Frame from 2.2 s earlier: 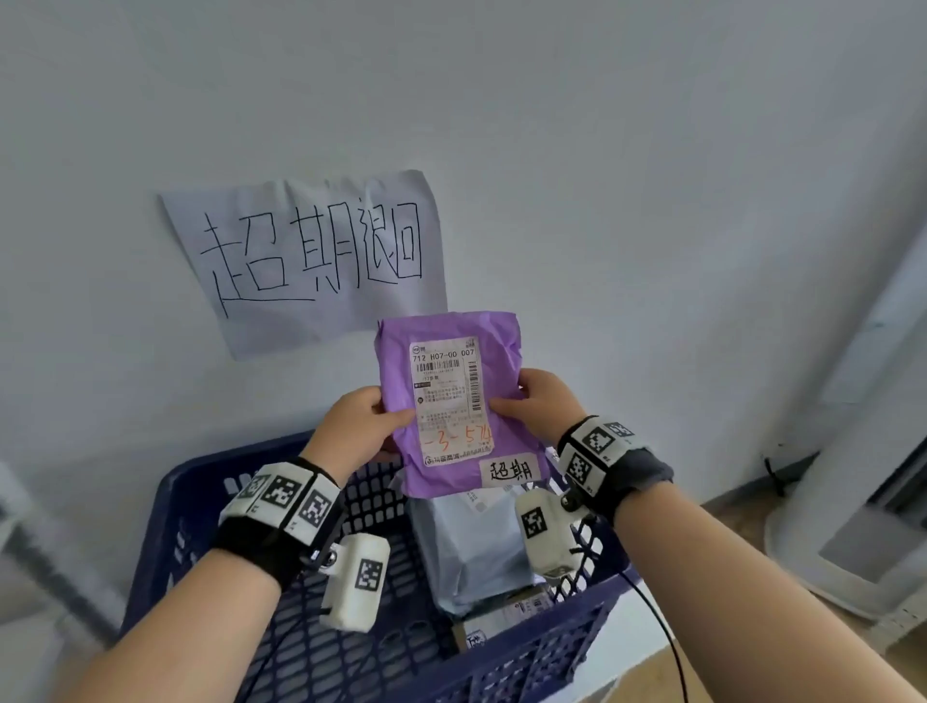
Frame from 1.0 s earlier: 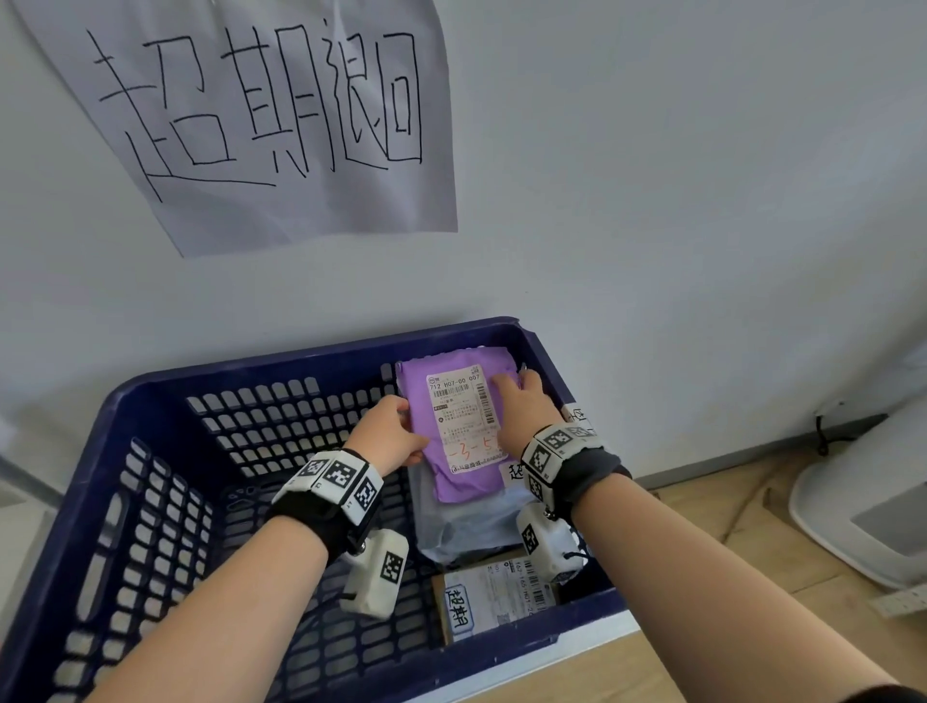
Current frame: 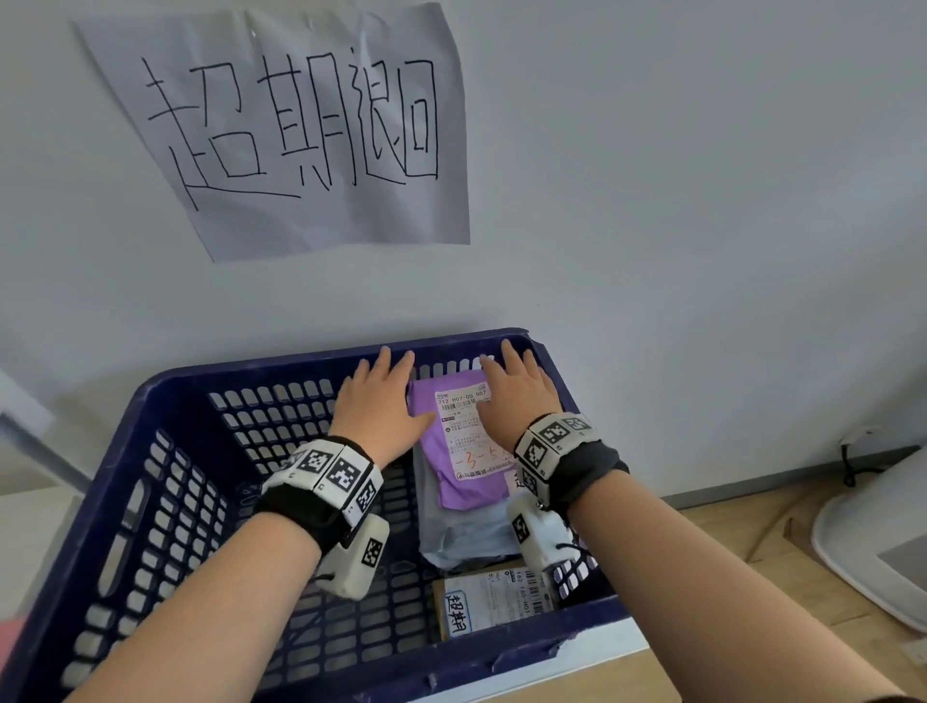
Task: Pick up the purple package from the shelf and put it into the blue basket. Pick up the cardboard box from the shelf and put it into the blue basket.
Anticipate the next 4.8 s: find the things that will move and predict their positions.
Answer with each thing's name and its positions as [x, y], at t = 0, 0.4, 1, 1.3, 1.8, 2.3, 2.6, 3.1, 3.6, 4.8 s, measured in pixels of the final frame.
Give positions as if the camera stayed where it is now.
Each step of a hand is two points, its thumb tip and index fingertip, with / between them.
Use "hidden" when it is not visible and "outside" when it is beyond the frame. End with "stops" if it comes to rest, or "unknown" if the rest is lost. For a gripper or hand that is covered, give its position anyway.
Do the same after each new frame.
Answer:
left hand: [434, 406]/[407, 344] [363, 342]/[315, 255] [143, 412]/[28, 310] outside unknown
right hand: [485, 396]/[484, 349] [396, 324]/[417, 249] [209, 386]/[229, 278] outside unknown

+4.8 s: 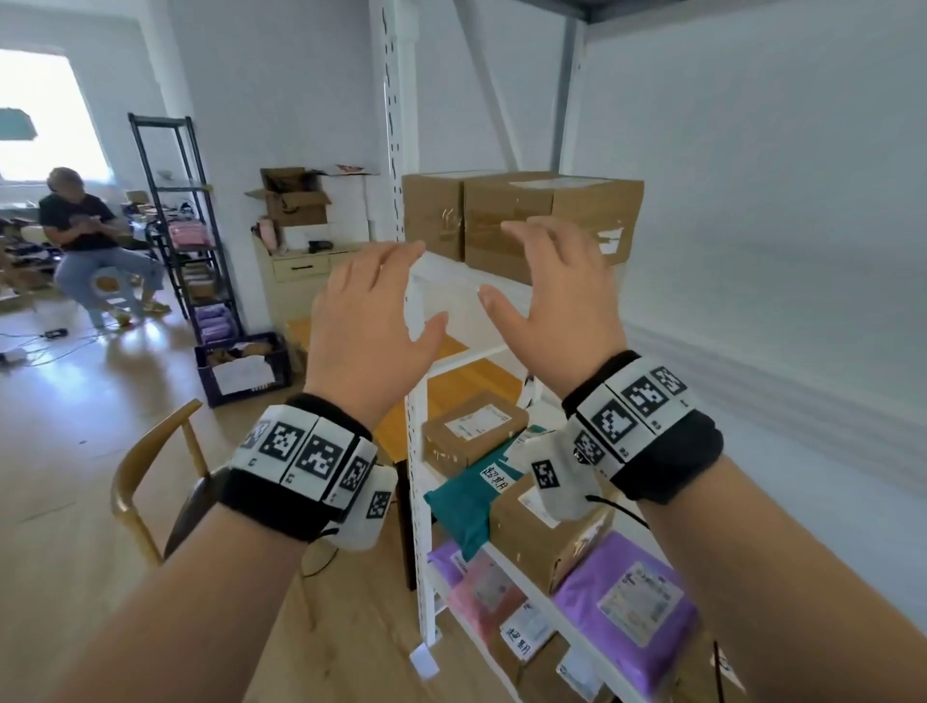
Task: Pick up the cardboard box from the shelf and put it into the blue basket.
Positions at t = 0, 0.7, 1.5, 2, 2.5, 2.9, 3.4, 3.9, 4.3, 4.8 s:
cardboard box with white and yellow label: [553, 225] [553, 225] [577, 211] [571, 202] [572, 196] [580, 196] [577, 197] [537, 238] [490, 279] [476, 308]
left hand: [441, 310]/[417, 246] [479, 227]/[475, 175] [493, 224]/[481, 196] [470, 200]/[468, 200] [465, 214]/[459, 183] [466, 218]/[469, 172] [454, 247]/[455, 190] [403, 288]/[406, 229] [355, 309]/[365, 258] [337, 319]/[354, 264]
right hand: [485, 284]/[508, 230] [501, 217]/[546, 168] [529, 250]/[555, 206] [522, 260]/[545, 213] [521, 220]/[533, 212] [512, 229]/[586, 180] [499, 252]/[571, 207] [448, 301]/[521, 255] [383, 331]/[455, 293] [378, 370]/[427, 319]

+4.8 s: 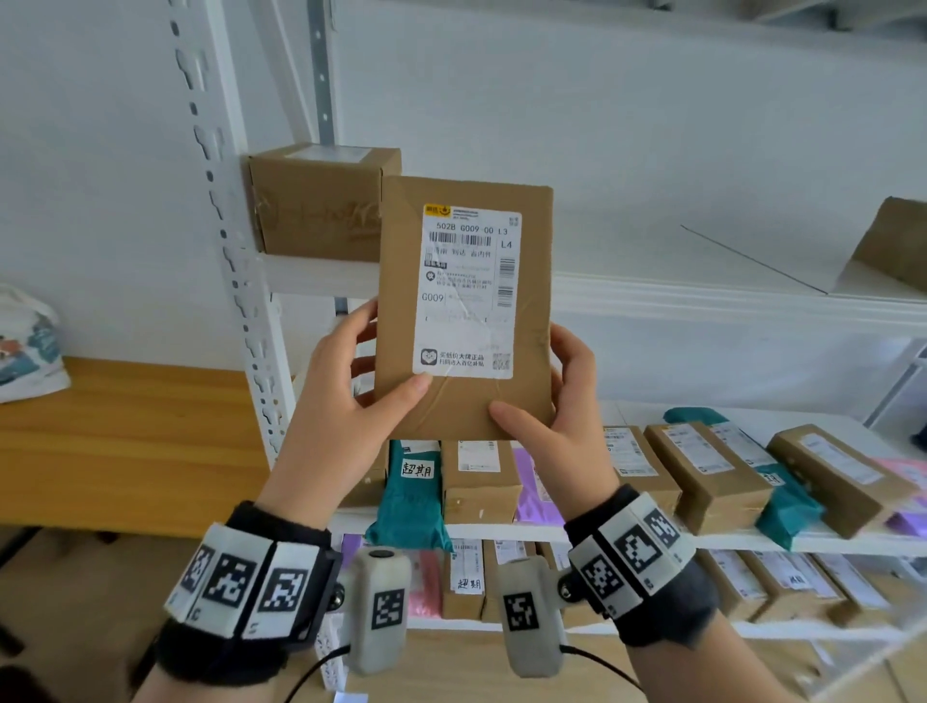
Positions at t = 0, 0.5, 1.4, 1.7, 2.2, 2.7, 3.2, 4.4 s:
cardboard box with white and yellow label: [465, 307] [506, 348] [530, 351] [531, 353] [530, 352] [522, 347] [487, 329] [489, 331]
left hand: [430, 373]/[389, 297] [480, 428]/[434, 323] [489, 430]/[449, 335] [493, 430]/[447, 331] [494, 384]/[471, 320] [512, 398]/[463, 331] [422, 362]/[439, 351] [373, 335]/[413, 322]
right hand: [493, 406]/[538, 330] [525, 401]/[577, 337] [532, 426]/[584, 353] [538, 423]/[566, 365] [554, 410]/[593, 349] [555, 398]/[591, 345] [564, 384]/[571, 329] [588, 363]/[563, 323]

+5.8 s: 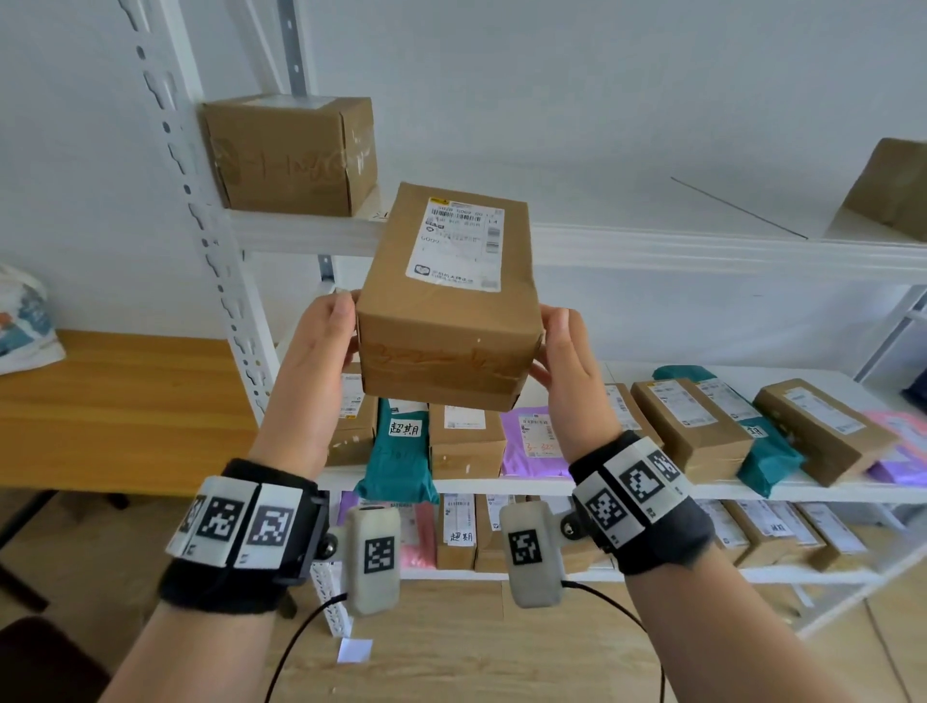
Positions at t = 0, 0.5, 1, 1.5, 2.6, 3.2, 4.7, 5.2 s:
cardboard box with white and yellow label: [450, 294] [463, 310] [543, 346] [761, 370] outside outside outside outside
left hand: [343, 286]/[380, 299] [390, 346]/[395, 319] [486, 374]/[482, 334] [687, 396]/[680, 350] outside outside outside outside
right hand: [552, 308]/[517, 316] [549, 336]/[531, 312] [603, 408]/[613, 367] [836, 462]/[843, 409] outside outside outside outside

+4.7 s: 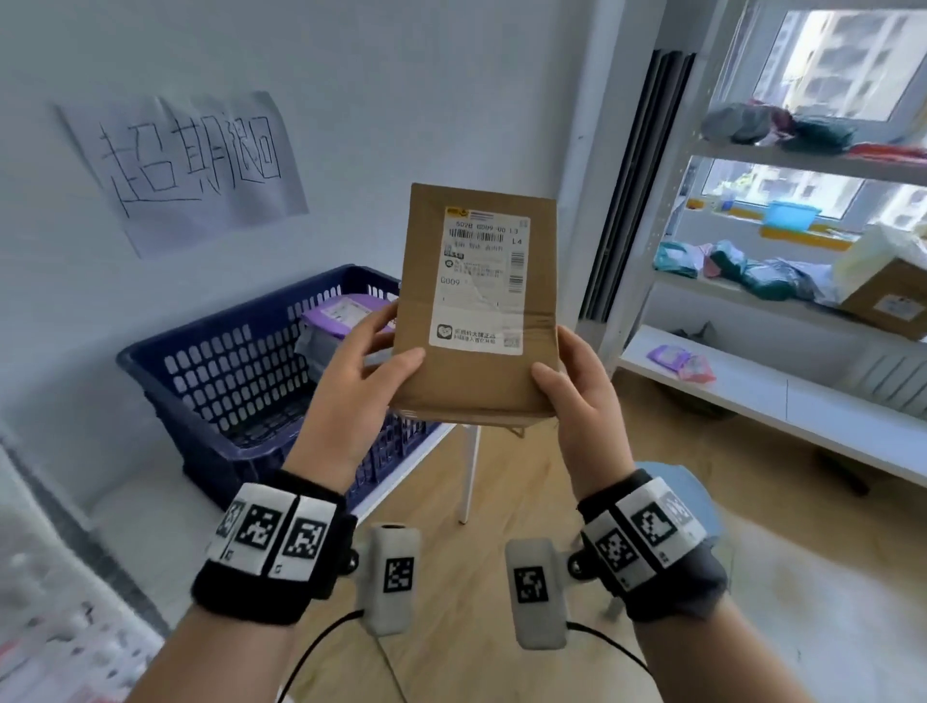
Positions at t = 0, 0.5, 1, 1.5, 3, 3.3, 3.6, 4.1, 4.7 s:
cardboard box with white and yellow label: [477, 302] [441, 226] [367, 217] [285, 220] [299, 364] [300, 385] [305, 384] [304, 390] [310, 385]
left hand: [416, 341]/[405, 293] [412, 257]/[394, 229] [344, 248]/[317, 228] [263, 241]/[238, 233] [284, 383]/[276, 390] unknown
right hand: [535, 369]/[539, 325] [485, 265]/[479, 241] [403, 251]/[390, 231] [323, 242]/[311, 227] [323, 363]/[325, 365] [319, 385]/[321, 367] unknown

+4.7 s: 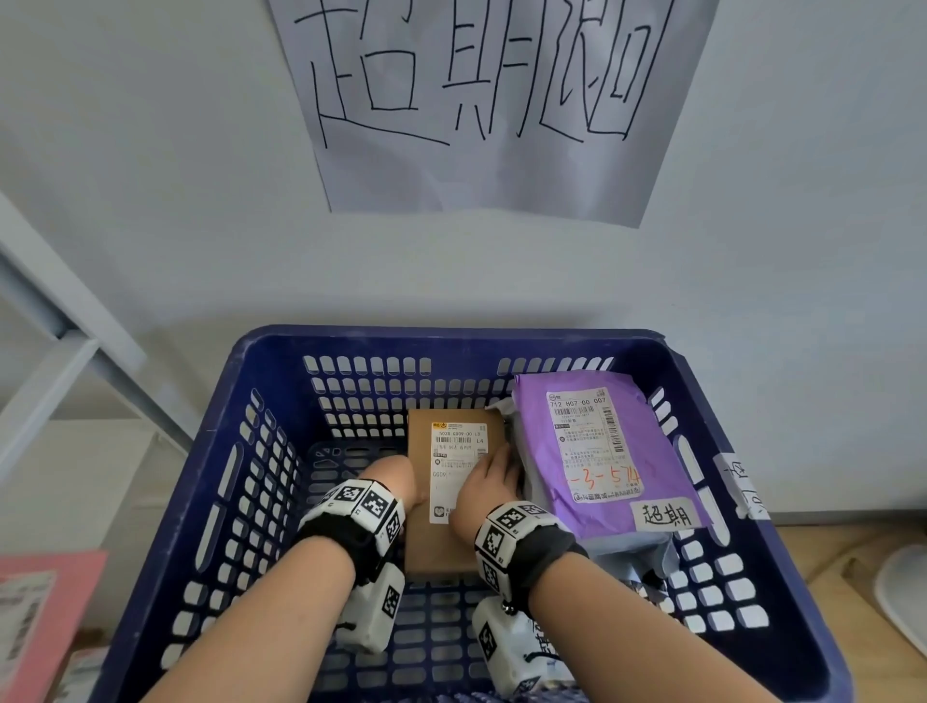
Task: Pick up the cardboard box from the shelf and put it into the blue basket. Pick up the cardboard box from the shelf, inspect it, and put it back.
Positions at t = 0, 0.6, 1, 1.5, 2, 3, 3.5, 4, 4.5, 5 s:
left hand: [421, 490]/[402, 486] [418, 412]/[409, 392] [417, 348]/[408, 280] [138, 307]/[2, 57] unknown
right hand: [457, 502]/[495, 447] [454, 446]/[474, 385] [417, 373]/[442, 285] [310, 307]/[371, 33] unknown

